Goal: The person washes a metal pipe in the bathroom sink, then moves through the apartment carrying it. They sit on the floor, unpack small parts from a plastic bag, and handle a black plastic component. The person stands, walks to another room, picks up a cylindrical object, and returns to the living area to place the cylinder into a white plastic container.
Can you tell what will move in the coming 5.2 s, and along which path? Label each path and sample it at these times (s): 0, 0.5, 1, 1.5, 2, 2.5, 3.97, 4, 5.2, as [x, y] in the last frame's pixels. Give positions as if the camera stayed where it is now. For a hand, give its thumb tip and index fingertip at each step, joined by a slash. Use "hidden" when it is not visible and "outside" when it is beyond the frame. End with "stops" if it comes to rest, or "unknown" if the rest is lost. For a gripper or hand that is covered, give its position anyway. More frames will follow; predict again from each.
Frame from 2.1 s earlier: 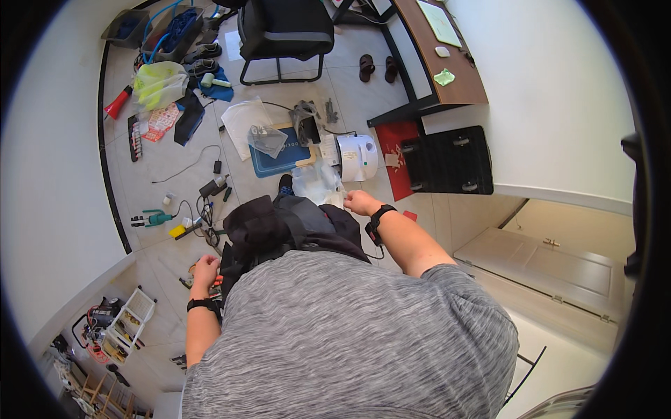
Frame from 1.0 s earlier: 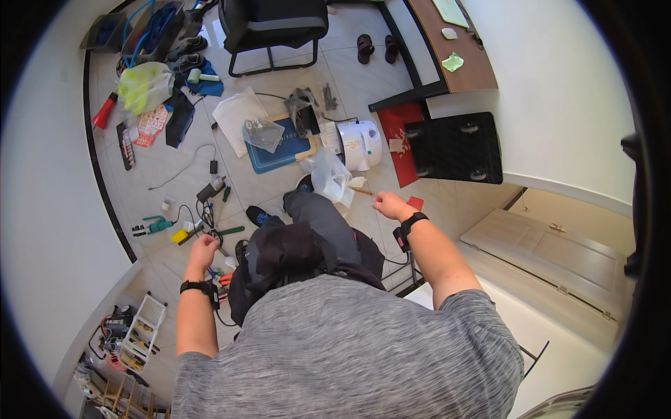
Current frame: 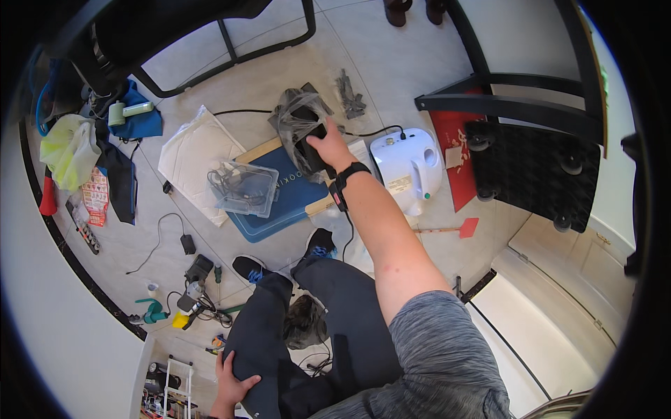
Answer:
clear plastic bag of vacuum attachments: [303, 128] [301, 140] [274, 194] [274, 185] [275, 185] [273, 186] [252, 220] [251, 221] [262, 213]
small grey tapered nozzle: [316, 96] [316, 96] [316, 96] [316, 96] [299, 108] [345, 96] [329, 102] [337, 98] [242, 182]
left hand: [261, 380]/[232, 354] [258, 373]/[236, 348] [258, 266]/[258, 257] [261, 257]/[259, 255] [230, 251]/[230, 247] [229, 244]/[229, 240] [236, 210]/[220, 200] [233, 212]/[217, 203] [227, 211]/[207, 183]
right hand: [309, 138]/[328, 118] [265, 193]/[264, 178] [274, 278]/[256, 257] [316, 129]/[318, 123] [312, 117]/[315, 114] [353, 108]/[358, 106] [341, 119]/[331, 106] [347, 113]/[337, 99] [272, 152]/[250, 139]

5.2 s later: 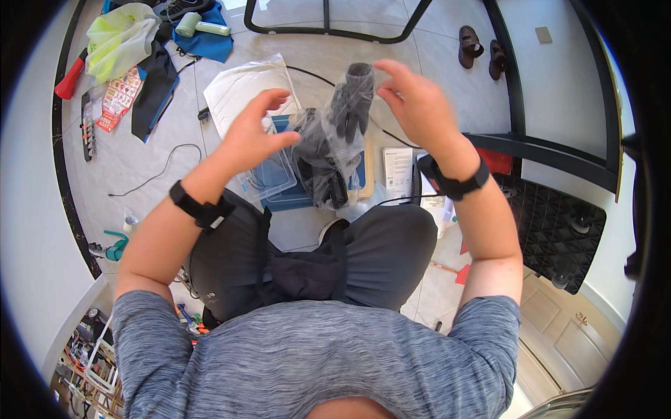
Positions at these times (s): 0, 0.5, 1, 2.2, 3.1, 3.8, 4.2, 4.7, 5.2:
small clear packet of grey parts: hidden [401, 101] [381, 115] stops
left hand: [295, 136]/[286, 98] [248, 148]/[246, 137] [232, 201]/[231, 190] unknown
right hand: [384, 90]/[377, 65] [405, 98]/[401, 95] [328, 156]/[330, 164] unknown

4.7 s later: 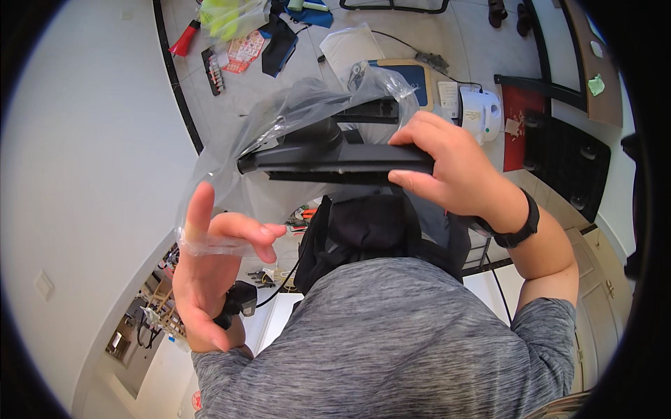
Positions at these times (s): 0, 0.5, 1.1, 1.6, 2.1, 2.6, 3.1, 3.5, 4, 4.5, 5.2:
clear plastic bag of vacuum attachments: [304, 131] [329, 128] [311, 152] [319, 177] [332, 155] [319, 135] [272, 159] [285, 169] [305, 157] [327, 128] [390, 83]
black vacuum floor brush head: [333, 160] [335, 161] [325, 160] [367, 210] [338, 193] [302, 175] [207, 241] [230, 248] [250, 262] [307, 147] [362, 102]
long flat black crevice nozzle: hidden hidden hidden hidden hidden [285, 158] [430, 99] [411, 142] [373, 141] [386, 153] [475, 98]
left hand: [224, 362]/[203, 173] [244, 359]/[241, 157] [237, 339]/[255, 165] [284, 349]/[323, 200] [278, 325]/[304, 191] [241, 268]/[259, 170] [234, 269]/[241, 171] [233, 297]/[232, 183] [257, 298]/[265, 176] [278, 158]/[278, 159] [331, 112]/[333, 114]
right hand: [400, 174]/[402, 144] [374, 159]/[382, 147] [340, 166]/[337, 156] [317, 206]/[300, 189] [325, 194]/[308, 177] [315, 169]/[302, 153] [481, 63]/[456, 54] [432, 96]/[407, 84] [370, 128]/[365, 116] [414, 103]/[391, 109] [503, 46]/[470, 53]

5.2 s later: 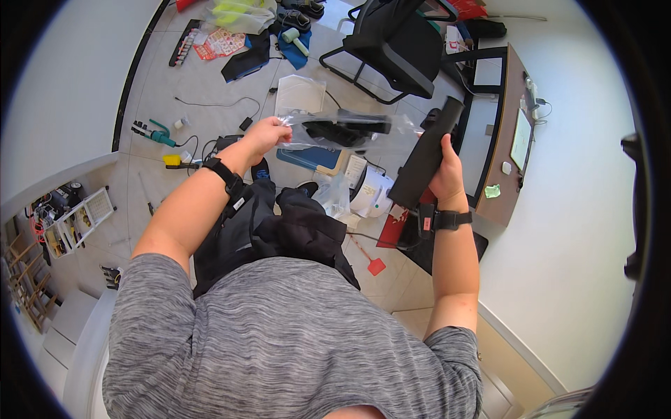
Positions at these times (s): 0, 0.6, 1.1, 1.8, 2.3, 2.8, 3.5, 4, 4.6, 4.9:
clear plastic bag of vacuum attachments: [346, 131] [338, 140] [329, 147] [332, 143] [319, 138] [318, 135] [349, 121] [334, 128] stops
black vacuum floor brush head: [348, 128] [351, 139] [341, 149] [344, 141] hidden hidden hidden hidden hidden hidden
long flat black crevice nozzle: [426, 154] [408, 162] [408, 163] [405, 167] [368, 155] [361, 151] [363, 125] [328, 152] [380, 224] [373, 280]
left hand: [291, 130]/[290, 132] [285, 133]/[284, 127] [287, 135]/[284, 124] [289, 125]/[289, 113] [358, 138]/[353, 138] [339, 154]/[330, 134] [210, 233]/[207, 232] [214, 224]/[212, 224] [256, 169]/[242, 170] [271, 161]/[262, 153]
right hand: [445, 138]/[420, 135] [431, 148]/[417, 145] [426, 148]/[412, 147] [424, 149]/[411, 153] [383, 137]/[367, 137] [374, 133]/[361, 132] [373, 116]/[368, 117] [332, 144]/[331, 147] [382, 217]/[384, 218] [378, 275]/[382, 277]

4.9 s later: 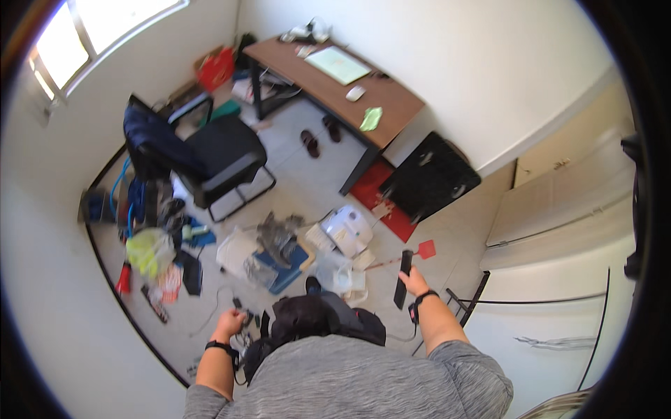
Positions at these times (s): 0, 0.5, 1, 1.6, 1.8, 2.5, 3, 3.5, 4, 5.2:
long flat black crevice nozzle: [403, 279] [438, 320] [454, 313] [492, 297] [501, 284] [538, 211] [536, 170] [537, 153] [535, 125] [520, 68]
left hand: [245, 315]/[239, 316] [258, 310]/[252, 308] [310, 329]/[308, 328] [446, 238]/[440, 234] [476, 213]/[470, 217] [527, 169]/[524, 168] [551, 121]/[549, 122] [566, 98]/[568, 103] [558, 85]/[560, 89] [521, 70]/[520, 67]
right hand: [399, 273]/[407, 268] [437, 313]/[447, 310] [453, 310]/[457, 312] [492, 294]/[492, 294] [501, 283]/[502, 283] [538, 209]/[538, 211] [536, 167]/[537, 169] [537, 150]/[537, 152] [535, 124]/[536, 125] [521, 71]/[521, 69]

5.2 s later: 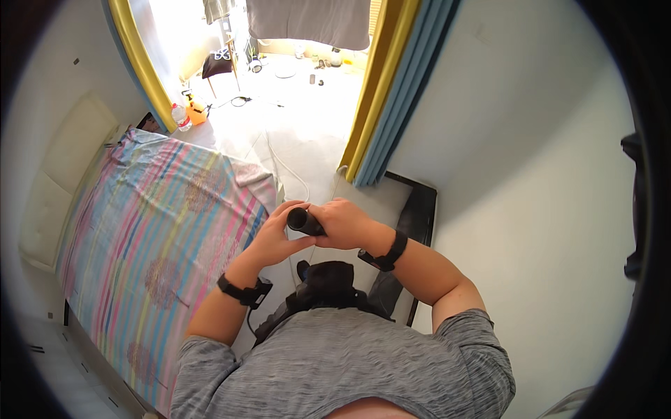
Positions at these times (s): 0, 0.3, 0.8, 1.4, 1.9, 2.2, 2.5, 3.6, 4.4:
long flat black crevice nozzle: [304, 221] [323, 127] [246, 138] [248, 112] [256, 100] [267, 93] [274, 103] hidden hidden
small black cylinder with blue top: [321, 82] [321, 82] [321, 82] [321, 82] [321, 82] [321, 82] [321, 82] [337, 82] hidden
left hand: [307, 242]/[301, 207] [328, 136]/[325, 117] [251, 142]/[243, 142] [252, 114]/[247, 114] [260, 99]/[255, 101] [271, 91]/[268, 94] [278, 101]/[275, 104] [290, 112]/[296, 113] [290, 115]/[294, 116]
right hand: [315, 238]/[314, 220] [324, 141]/[324, 124] [333, 97]/[335, 97] [341, 82]/[347, 85] [332, 65]/[336, 67] [321, 63]/[323, 64] [322, 73]/[323, 71] [334, 81]/[336, 80] [314, 84]/[321, 81]

